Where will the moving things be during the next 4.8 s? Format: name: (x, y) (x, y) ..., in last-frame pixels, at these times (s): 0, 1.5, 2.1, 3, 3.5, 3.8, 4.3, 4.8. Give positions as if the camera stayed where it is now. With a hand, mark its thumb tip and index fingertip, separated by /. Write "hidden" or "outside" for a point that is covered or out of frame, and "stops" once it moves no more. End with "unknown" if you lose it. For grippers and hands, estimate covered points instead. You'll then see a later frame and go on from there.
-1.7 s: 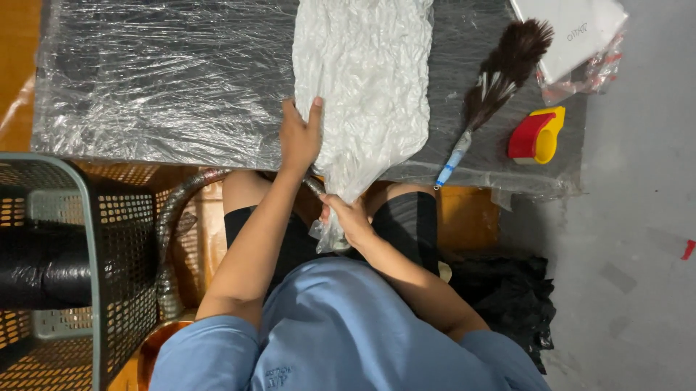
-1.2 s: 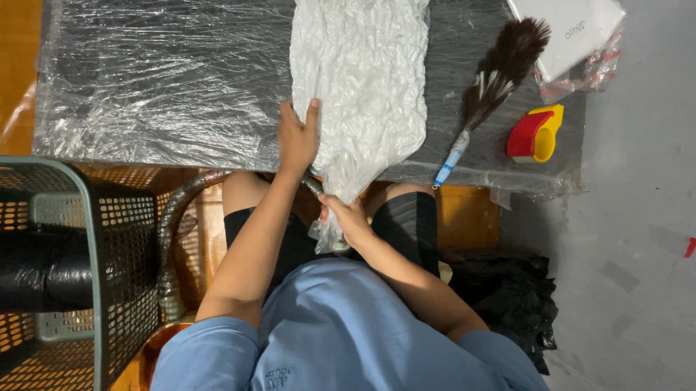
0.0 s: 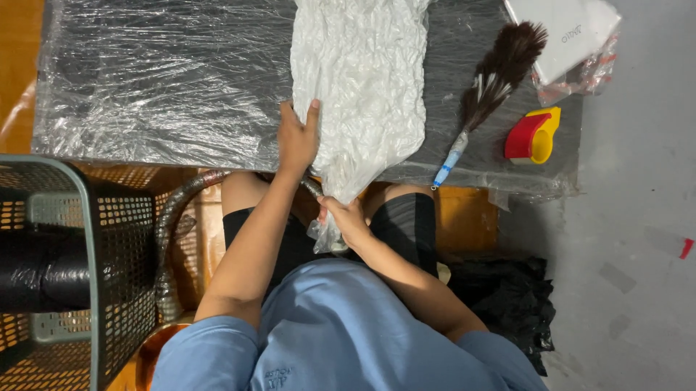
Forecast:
white pillow in clear plastic bag: (359, 85) (362, 73) (365, 72) (371, 77) (368, 67) (366, 46) (364, 68) (360, 119)
vacuum hose with grey nozzle: (187, 190) (189, 194) (194, 192) (193, 192) (189, 194) (202, 186) (220, 174) hidden
left hand: (318, 99)/(302, 104) (369, 68)/(350, 28) (369, 38)/(353, 23) outside outside outside outside (483, 103)/(428, 49)
right hand: (318, 198)/(320, 212) (311, 206)/(317, 210) (313, 208)/(319, 222) (314, 205)/(322, 222) (315, 202)/(323, 219) (313, 200)/(322, 218) (316, 200)/(319, 209) (306, 204)/(325, 196)

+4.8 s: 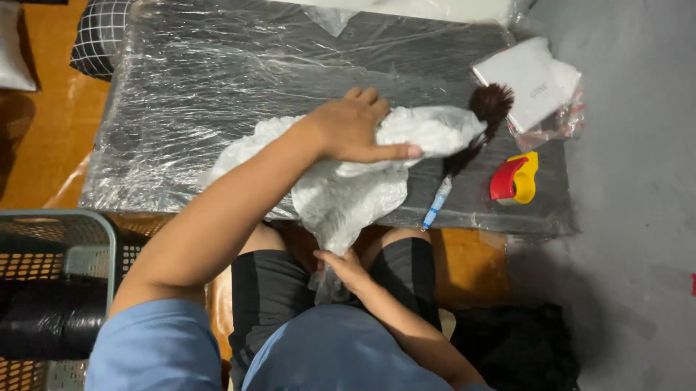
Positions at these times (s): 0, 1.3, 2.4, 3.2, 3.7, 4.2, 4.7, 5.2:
white pillow in clear plastic bag: (343, 174) (350, 149) (345, 136) (350, 140) (353, 138) (347, 154) (353, 160) (346, 151)
vacuum hose with grey nozzle: hidden hidden (187, 246) (200, 241) (201, 246) (203, 242) (204, 237) (187, 257)
left hand: (421, 155)/(385, 116) (390, 134)/(374, 80) (360, 75)/(327, 82) unknown
right hand: (302, 253)/(323, 246) (313, 256)/(319, 267) (315, 250)/(321, 261) (316, 254)/(323, 265) (315, 249)/(320, 256) (315, 249)/(321, 260) (317, 249)/(322, 267) (317, 248)/(322, 256)

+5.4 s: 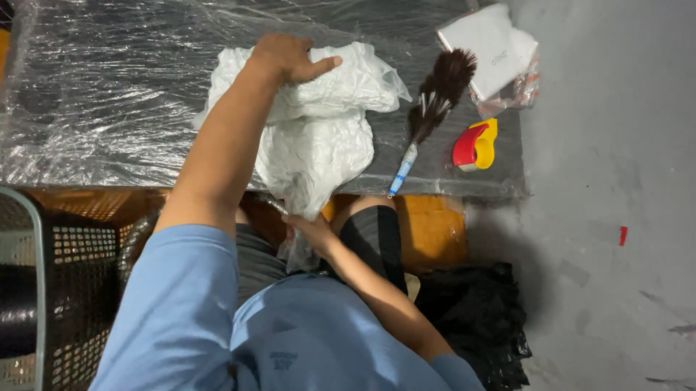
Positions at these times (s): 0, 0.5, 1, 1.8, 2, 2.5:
white pillow in clear plastic bag: (313, 115) (322, 127) (315, 161) (316, 173) (319, 154) (307, 125)
vacuum hose with grey nozzle: (138, 234) (155, 221) (149, 224) (151, 217) (148, 219) (152, 212)
left hand: (342, 58)/(310, 45) (352, 138)/(307, 85) (355, 178)/(326, 141) (367, 204)/(352, 141) (365, 182)/(349, 116) (354, 157)/(349, 87)
right hand: (285, 217)/(291, 230) (285, 219)/(290, 227) (284, 226)/(287, 217) (285, 224)/(293, 213) (287, 225)/(294, 217) (285, 218)/(290, 222)

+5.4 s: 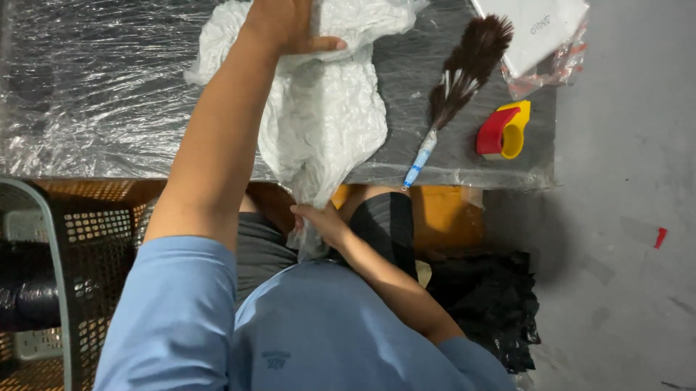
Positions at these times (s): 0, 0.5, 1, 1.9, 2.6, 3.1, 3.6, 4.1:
white pillow in clear plastic bag: (321, 81) (328, 88) (323, 89) (324, 80) (317, 78) (316, 78) (315, 88) (317, 98)
vacuum hose with grey nozzle: (147, 215) (156, 210) (160, 206) (160, 205) (316, 228) (324, 206) (322, 195) (319, 197)
right hand: (293, 207)/(301, 221) (293, 209)/(298, 215) (295, 205)/(300, 216) (290, 181)/(293, 186) (286, 162)/(287, 170) (290, 141)/(291, 150) (288, 129)/(288, 139) (286, 132)/(287, 139)

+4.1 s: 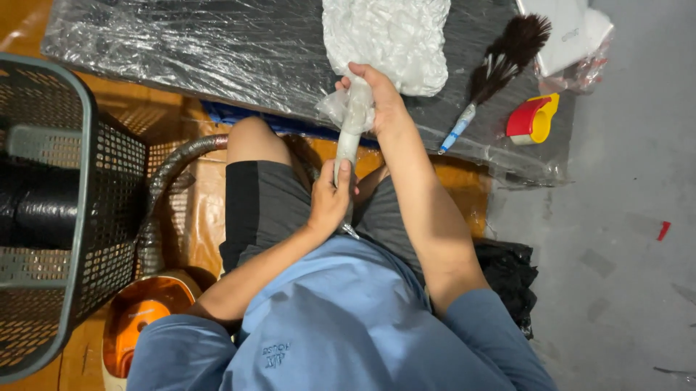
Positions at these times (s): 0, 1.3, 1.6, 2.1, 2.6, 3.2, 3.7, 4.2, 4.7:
white pillow in clear plastic bag: (386, 38) (393, 25) (390, 36) (388, 40) (388, 39) (390, 43) (398, 22) (378, 31) (394, 20)
vacuum hose with grey nozzle: (345, 161) (282, 167) (253, 168) (272, 138) (199, 140) stops
left hand: (344, 164)/(348, 175) (294, 186)/(301, 179) (260, 162)/(258, 160) (265, 119)/(268, 128) (349, 134)/(350, 129) (334, 150)/(341, 154) (195, 230)/(194, 230) (185, 365)/(178, 378) (189, 372)/(184, 383)
right hand: (349, 66)/(345, 77) (361, 57)/(355, 64) (357, 90)/(370, 87) (357, 106)/(368, 108) (351, 109)/(369, 116) (359, 117)/(375, 129) (371, 110)/(391, 119) (366, 109)/(380, 105) (372, 115)/(376, 102)

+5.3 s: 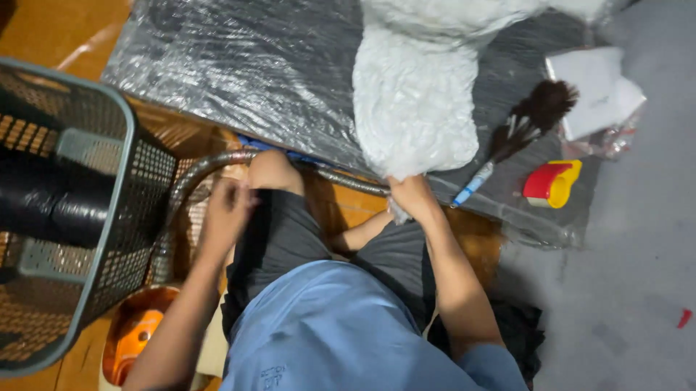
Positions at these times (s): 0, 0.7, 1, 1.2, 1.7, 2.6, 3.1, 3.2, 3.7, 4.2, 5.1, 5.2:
white pillow in clear plastic bag: (419, 76) (398, 118) (382, 81) (403, 70) (423, 104) (421, 85) (421, 99) (420, 100) (414, 119) (409, 124) stops
left hand: (247, 185)/(247, 192) (381, 147)/(370, 138) (447, 166)/(403, 106) (415, 137)/(413, 108) (373, 94)/(367, 96) (425, 176)/(421, 143) (389, 142)/(363, 140) (392, 136)/(365, 132) (381, 140)/(356, 132) (397, 201)/(376, 197) (382, 205)/(371, 208) (380, 208)/(375, 208)
right hand: (390, 170)/(393, 159) (411, 228)/(417, 233) (413, 199)/(425, 203) (393, 192)/(398, 188) (395, 195)/(405, 189) (379, 184)/(374, 196) (369, 193)/(382, 201) (371, 188)/(374, 191) (378, 199)/(379, 212) (376, 194)/(373, 203) (378, 213)/(385, 212) (380, 213)/(384, 212)

